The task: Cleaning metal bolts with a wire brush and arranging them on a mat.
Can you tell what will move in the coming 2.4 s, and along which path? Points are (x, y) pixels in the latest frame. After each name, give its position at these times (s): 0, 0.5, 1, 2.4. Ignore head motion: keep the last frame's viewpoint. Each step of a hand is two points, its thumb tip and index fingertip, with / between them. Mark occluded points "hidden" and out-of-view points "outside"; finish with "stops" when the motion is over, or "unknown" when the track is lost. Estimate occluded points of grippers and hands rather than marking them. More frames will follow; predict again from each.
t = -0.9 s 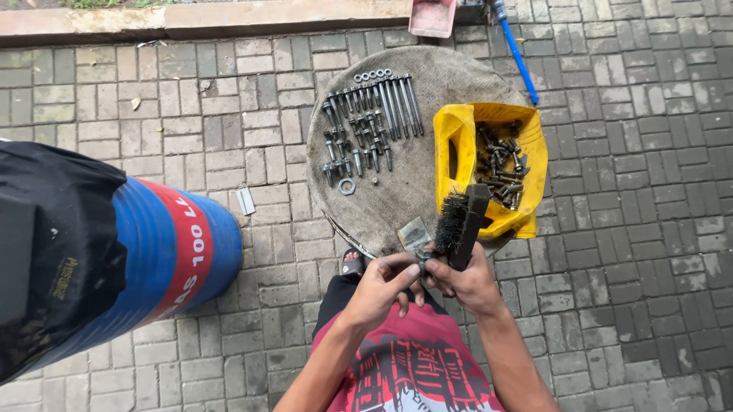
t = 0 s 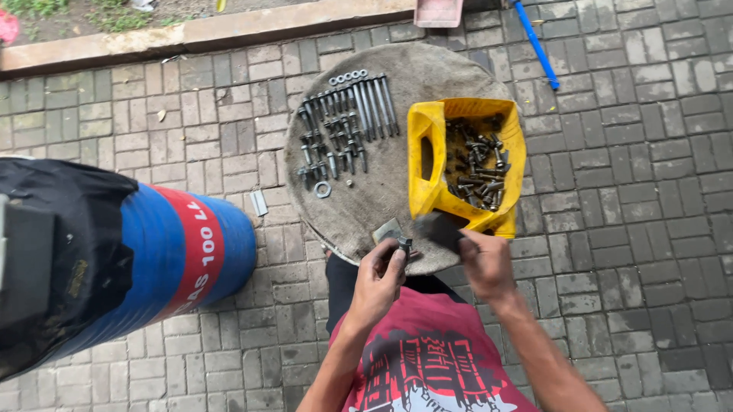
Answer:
black wire brush: (443, 231) (418, 232) (405, 238) (429, 233)
small metal bolt: (405, 246) (388, 236) hidden (385, 245)
left hand: (398, 252)/(410, 257) (383, 238)/(393, 248) (385, 241)/(394, 250) (375, 248)/(384, 261)
right hand: (468, 237)/(467, 266) (436, 242)/(444, 259) (420, 245)/(429, 261) (450, 238)/(449, 263)

